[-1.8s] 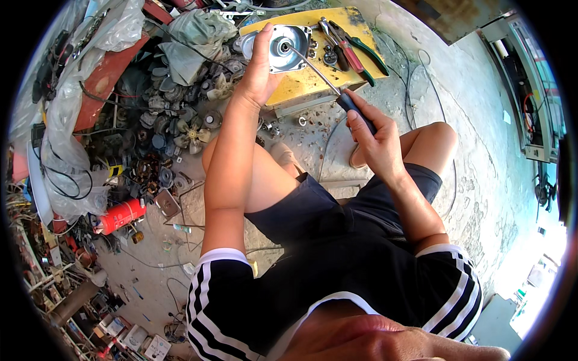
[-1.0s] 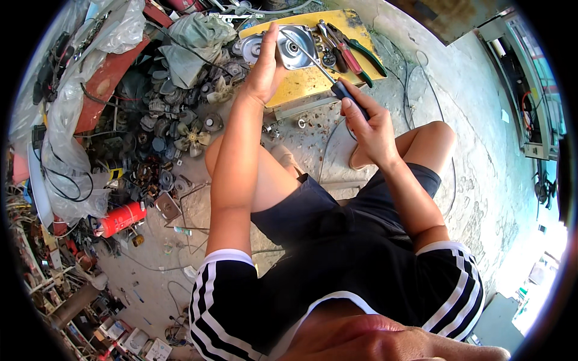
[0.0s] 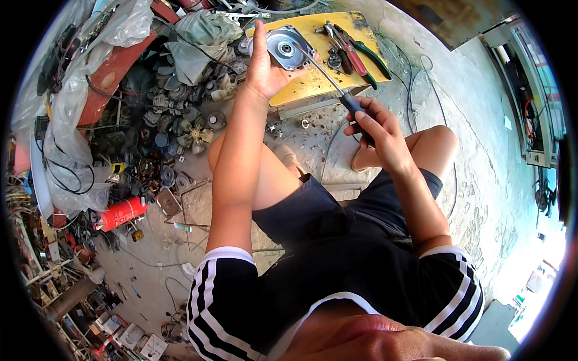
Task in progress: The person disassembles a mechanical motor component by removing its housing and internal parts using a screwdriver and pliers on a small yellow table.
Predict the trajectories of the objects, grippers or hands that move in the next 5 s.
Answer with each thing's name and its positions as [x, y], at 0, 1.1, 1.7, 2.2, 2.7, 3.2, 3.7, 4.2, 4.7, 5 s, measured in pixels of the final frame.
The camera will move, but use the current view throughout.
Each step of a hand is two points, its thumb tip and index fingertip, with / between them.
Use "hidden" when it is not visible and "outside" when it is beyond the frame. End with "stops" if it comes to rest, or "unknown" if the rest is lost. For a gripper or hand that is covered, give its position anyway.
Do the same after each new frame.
silver metal motor housing cover: [288, 48] [289, 51] [288, 53] [298, 52] [302, 51] [295, 49] [273, 48] [307, 48] [311, 46] [307, 45]
black-handled screwdriver: [341, 92] [342, 99] [341, 100] [335, 100] [330, 99] [334, 91] [363, 52] [361, 40] [375, 41] [370, 63]
left hand: [252, 22]/[301, 31] [254, 24]/[305, 29] [272, 25]/[309, 27] [290, 28]/[314, 32] [296, 29]/[315, 30] [279, 23]/[303, 28] [253, 23]/[280, 25] [282, 18]/[320, 27] [290, 18]/[321, 28] [276, 13]/[323, 21]
right hand: [359, 112]/[349, 100] [363, 113]/[348, 92] [362, 116]/[342, 105] [348, 111]/[327, 114] [335, 114]/[323, 117] [338, 103]/[334, 106] [371, 60]/[375, 54] [368, 43]/[372, 36] [391, 47]/[395, 46] [389, 68]/[388, 69]

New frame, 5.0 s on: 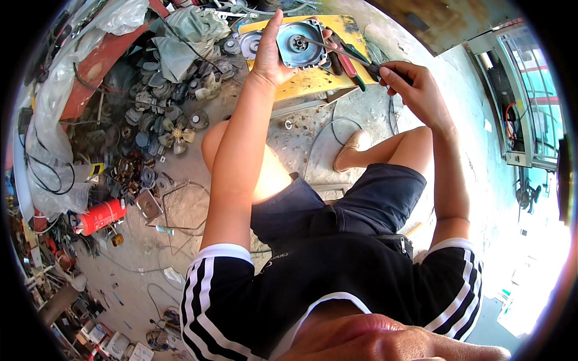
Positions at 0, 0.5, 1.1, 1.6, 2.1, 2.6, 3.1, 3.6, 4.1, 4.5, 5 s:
silver metal motor housing cover: [301, 44] [300, 48] [308, 52] [306, 49] [306, 50] [307, 49] [306, 49] [297, 46] [315, 62] [309, 55] [311, 50]
black-handled screwdriver: [363, 64] [361, 67] [358, 82] [356, 87] [354, 89] [355, 90] [354, 94] [358, 86] [359, 85] [370, 87] [362, 90]
left hand: [274, 10]/[318, 22] [287, 15]/[320, 28] [301, 20]/[323, 36] [297, 18]/[319, 34] [300, 19]/[317, 32] [303, 20]/[314, 31] [305, 21]/[310, 27] [308, 24]/[301, 30] [314, 26]/[328, 48] [299, 21]/[323, 42] [296, 16]/[327, 37]
right hand: [382, 69]/[380, 71] [379, 73]/[376, 72] [375, 83]/[363, 93] [373, 91]/[360, 100] [370, 92]/[358, 100] [370, 94]/[359, 101] [367, 99]/[358, 107] [370, 92]/[362, 100] [370, 90]/[363, 99] [383, 95]/[375, 100] [375, 102]/[371, 97]

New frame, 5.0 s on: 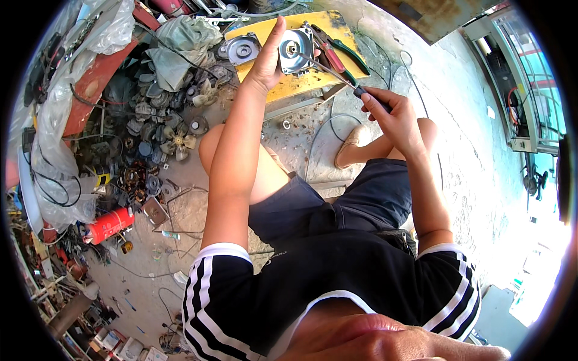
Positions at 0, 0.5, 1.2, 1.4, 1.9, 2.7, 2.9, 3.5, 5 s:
silver metal motor housing cover: [295, 50] [298, 51] [289, 48] [293, 48] [289, 54] [284, 53] [285, 53] [286, 56] [280, 54]
black-handled screwdriver: [350, 85] [344, 83] [343, 75] [345, 76] [348, 77] [337, 88] [334, 87] [338, 79] [335, 84]
left hand: [275, 18]/[311, 35] [268, 17]/[315, 34] [266, 18]/[300, 30] [270, 18]/[300, 32] [259, 19]/[307, 36] [262, 21]/[292, 37] [262, 21]/[295, 38] [257, 25]/[299, 38] [252, 21]/[292, 36]
right hand: [364, 96]/[361, 91] [355, 92]/[351, 88] [358, 87]/[360, 77] [357, 87]/[359, 78] [364, 85]/[358, 84] [351, 92]/[346, 97] [350, 91]/[343, 99] [350, 85]/[344, 90] [354, 93]/[355, 81]

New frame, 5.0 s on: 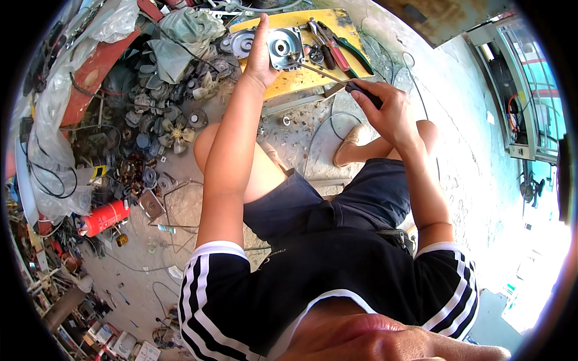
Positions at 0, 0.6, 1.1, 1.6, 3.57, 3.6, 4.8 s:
black-handled screwdriver: [340, 81] [342, 80] [342, 85] [338, 87] [339, 79] [339, 79] [350, 67]
left hand: [258, 15]/[297, 31] [262, 16]/[299, 34] [268, 16]/[302, 34] [272, 19]/[311, 41] [284, 26]/[303, 43] [285, 26]/[303, 43] [272, 19]/[302, 35]
right hand: [359, 91]/[360, 80] [358, 92]/[360, 81] [356, 94]/[358, 86] [356, 88]/[351, 97] [355, 88]/[357, 79] [354, 88]/[356, 79] [364, 82]/[366, 71]

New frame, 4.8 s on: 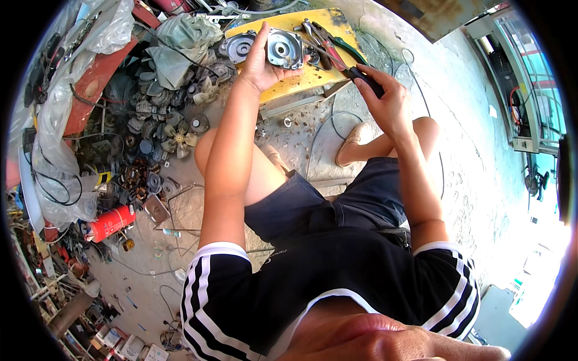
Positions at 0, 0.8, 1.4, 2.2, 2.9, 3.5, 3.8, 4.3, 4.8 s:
silver metal motor housing cover: [284, 49] [294, 52] [328, 89] [325, 77] [332, 79] [281, 46] [229, 42] [221, 50] [221, 52]
black-handled screwdriver: [345, 67] [345, 72] [385, 118] [376, 101] [366, 99] [368, 97] [332, 75] [349, 100] [343, 102]
left hand: [265, 23]/[296, 37] [276, 20]/[301, 31] [326, 55]/[345, 74] [323, 49]/[331, 56] [333, 54]/[333, 58] [268, 20]/[288, 28] [199, 31]/[231, 25] [190, 38]/[221, 29] [190, 40]/[223, 31]
right hand: [359, 81]/[361, 70] [364, 86]/[361, 73] [407, 135]/[401, 116] [391, 118]/[389, 104] [390, 114]/[381, 100] [384, 112]/[379, 97] [348, 87]/[343, 73] [361, 118]/[360, 101] [348, 122]/[351, 108]

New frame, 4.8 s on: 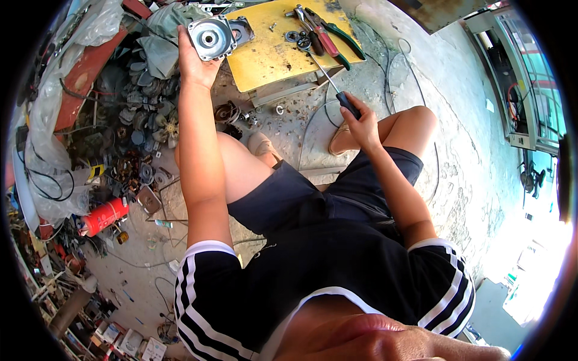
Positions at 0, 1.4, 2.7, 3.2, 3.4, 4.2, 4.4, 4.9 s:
silver metal motor housing cover: [210, 39] [225, 34] [273, 31] [275, 24] [273, 22] [240, 21] [240, 23] [283, 20]
black-handled screwdriver: [336, 89] [337, 66] [332, 78] [339, 62] [338, 74] [328, 76] stops
left hand: [179, 27]/[213, 18] [194, 20]/[228, 18] [251, 12]/[275, 16] [252, 7]/[276, 10] [247, 8]/[272, 12] [209, 15]/[239, 10] [211, 14]/[241, 10] [254, 2]/[291, 5]
right hand: [341, 110]/[345, 95] [343, 85]/[348, 70] [349, 92]/[346, 75] [351, 79]/[351, 63] [352, 91]/[353, 75] [339, 92]/[340, 77] stops

